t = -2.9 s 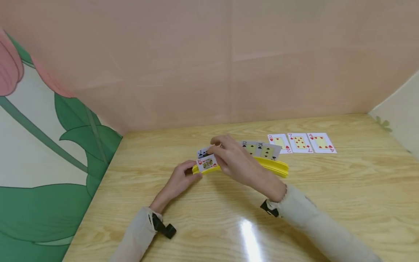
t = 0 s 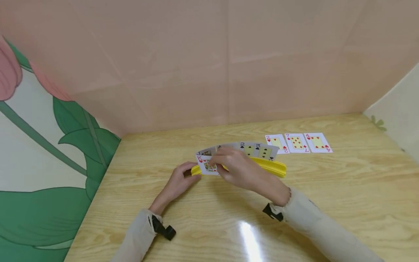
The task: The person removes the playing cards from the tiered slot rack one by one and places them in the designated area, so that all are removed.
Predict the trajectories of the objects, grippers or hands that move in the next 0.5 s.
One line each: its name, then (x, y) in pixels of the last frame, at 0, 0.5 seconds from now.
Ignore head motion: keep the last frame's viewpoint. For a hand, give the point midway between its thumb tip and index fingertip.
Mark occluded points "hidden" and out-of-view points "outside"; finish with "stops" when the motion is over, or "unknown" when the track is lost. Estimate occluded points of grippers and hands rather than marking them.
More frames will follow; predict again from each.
king of hearts playing card: (209, 165) (221, 162)
right hand: (221, 166) (231, 163)

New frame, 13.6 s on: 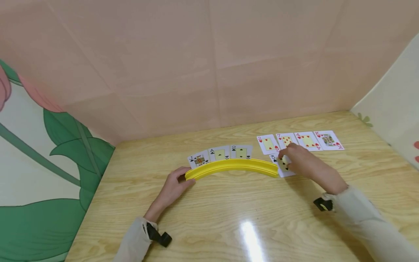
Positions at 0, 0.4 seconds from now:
right hand: (292, 162) (284, 150)

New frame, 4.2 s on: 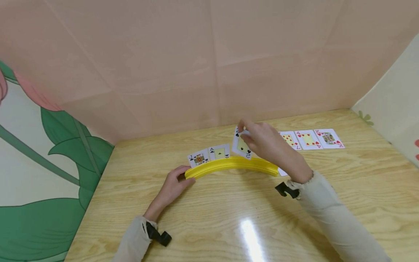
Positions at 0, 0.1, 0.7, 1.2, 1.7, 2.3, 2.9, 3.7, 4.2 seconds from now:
two of spades playing card: (244, 146) (244, 146) (245, 144) (253, 143) (258, 144) (272, 153) (273, 155) (272, 165) (277, 160)
right hand: (248, 134) (248, 136) (248, 136) (256, 138) (263, 144) (278, 149) (280, 152) (277, 161) (284, 157)

